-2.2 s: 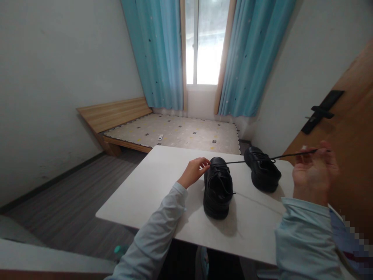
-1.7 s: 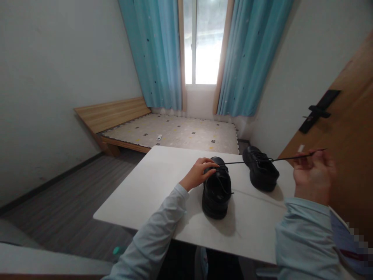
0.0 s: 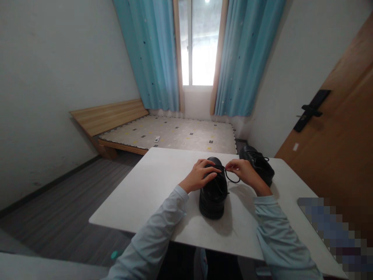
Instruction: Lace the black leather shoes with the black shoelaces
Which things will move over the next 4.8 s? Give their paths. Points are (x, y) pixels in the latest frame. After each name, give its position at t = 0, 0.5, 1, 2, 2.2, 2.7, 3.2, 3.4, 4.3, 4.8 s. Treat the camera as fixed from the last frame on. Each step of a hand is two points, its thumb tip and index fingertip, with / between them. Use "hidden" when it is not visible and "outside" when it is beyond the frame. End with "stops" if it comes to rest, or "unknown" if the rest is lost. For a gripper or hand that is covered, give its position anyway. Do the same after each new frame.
black shoelace: (226, 172) (227, 172) (226, 172) (226, 173) (226, 173) (224, 173) (225, 172) (226, 173) (224, 170) (218, 165)
right hand: (227, 168)/(225, 170) (225, 170)/(224, 170) (224, 171)/(224, 170) (225, 172)/(225, 171) (226, 173)/(226, 173) (222, 173)/(224, 173) (226, 176)/(226, 171) (226, 174)/(228, 173) (227, 171)/(226, 171) (226, 164)/(229, 164)

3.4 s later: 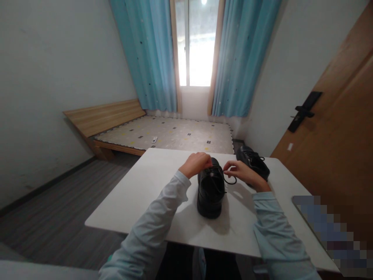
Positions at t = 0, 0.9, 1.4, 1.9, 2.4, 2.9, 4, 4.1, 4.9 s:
black shoelace: (223, 172) (221, 169) (216, 164) (204, 163) (199, 163) (198, 163) (207, 169) stops
left hand: (211, 165)/(209, 166) (218, 166)/(218, 167) (206, 152)/(207, 155) (185, 143)/(188, 144) (172, 139)/(176, 140) (168, 139)/(172, 139) (207, 172)/(207, 165) (207, 172)/(207, 166) (207, 174)/(206, 170)
right hand: (223, 173)/(225, 172) (224, 171)/(223, 170) (223, 164)/(226, 163) (222, 167)/(224, 168) (218, 167)/(219, 168) (213, 175)/(214, 173) (212, 168)/(208, 172) (212, 169)/(208, 172) (211, 172)/(208, 173)

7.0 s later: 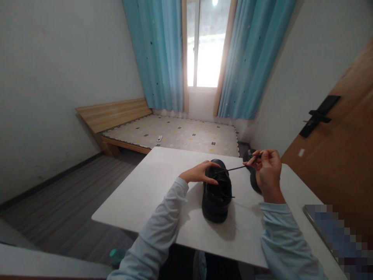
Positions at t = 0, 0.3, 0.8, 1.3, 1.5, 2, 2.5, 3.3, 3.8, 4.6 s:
black shoelace: (231, 170) (233, 172) (230, 173) (227, 174) (227, 174) (224, 174) (224, 176) (224, 177) (226, 174) (227, 174)
right hand: (264, 149)/(262, 154) (261, 150)/(261, 154) (234, 169)/(236, 171) (228, 176)/(231, 176) (228, 176)/(230, 175) (226, 177)/(225, 175) (230, 180)/(225, 179) (228, 178)/(226, 180) (230, 169)/(232, 168) (230, 161)/(233, 163)

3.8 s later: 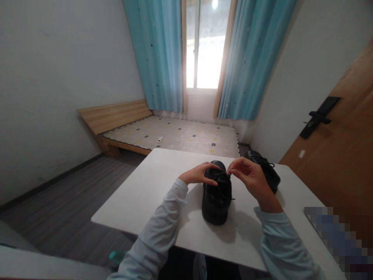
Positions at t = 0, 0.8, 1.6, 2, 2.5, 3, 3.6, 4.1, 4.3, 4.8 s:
left hand: (217, 186)/(221, 170) (222, 189)/(227, 170) (218, 185)/(221, 169) (216, 168)/(212, 167) (216, 169)/(213, 169) (214, 167)/(212, 169) (212, 168)/(209, 171) (211, 169)/(209, 171) (211, 169)/(210, 170) (219, 170)/(218, 171)
right hand: (229, 170)/(231, 170) (229, 163)/(232, 164) (233, 177)/(232, 176) (224, 168)/(227, 171) (221, 169)/(224, 172) (222, 167)/(226, 171) (225, 169)/(229, 173) (226, 171)/(231, 175) (224, 171)/(230, 173) (226, 171)/(224, 172)

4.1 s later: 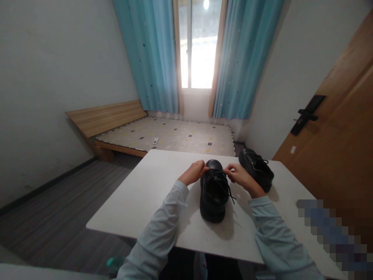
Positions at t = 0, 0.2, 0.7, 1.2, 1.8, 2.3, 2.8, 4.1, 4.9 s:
left hand: (208, 168)/(206, 171) (208, 169)/(207, 169) (215, 169)/(215, 170) (215, 170)/(213, 171) (211, 166)/(210, 169) (209, 168)/(207, 173) (210, 171)/(207, 174) (210, 169)/(207, 169) (219, 173)/(215, 173)

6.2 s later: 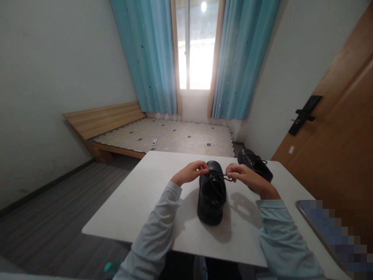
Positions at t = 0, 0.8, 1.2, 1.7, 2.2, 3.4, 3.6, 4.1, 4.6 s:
black shoelace: (217, 175) (216, 176) (215, 176) (214, 178) (214, 179) (206, 174) (206, 175) (206, 175) (210, 177)
right hand: (226, 176)/(228, 180) (223, 172)/(225, 176) (222, 175)/(228, 180) (222, 180)/(230, 184) (223, 182)/(230, 185) (210, 186)/(206, 176) (210, 184)/(204, 177) (210, 187)/(206, 180) (212, 179)/(211, 180)

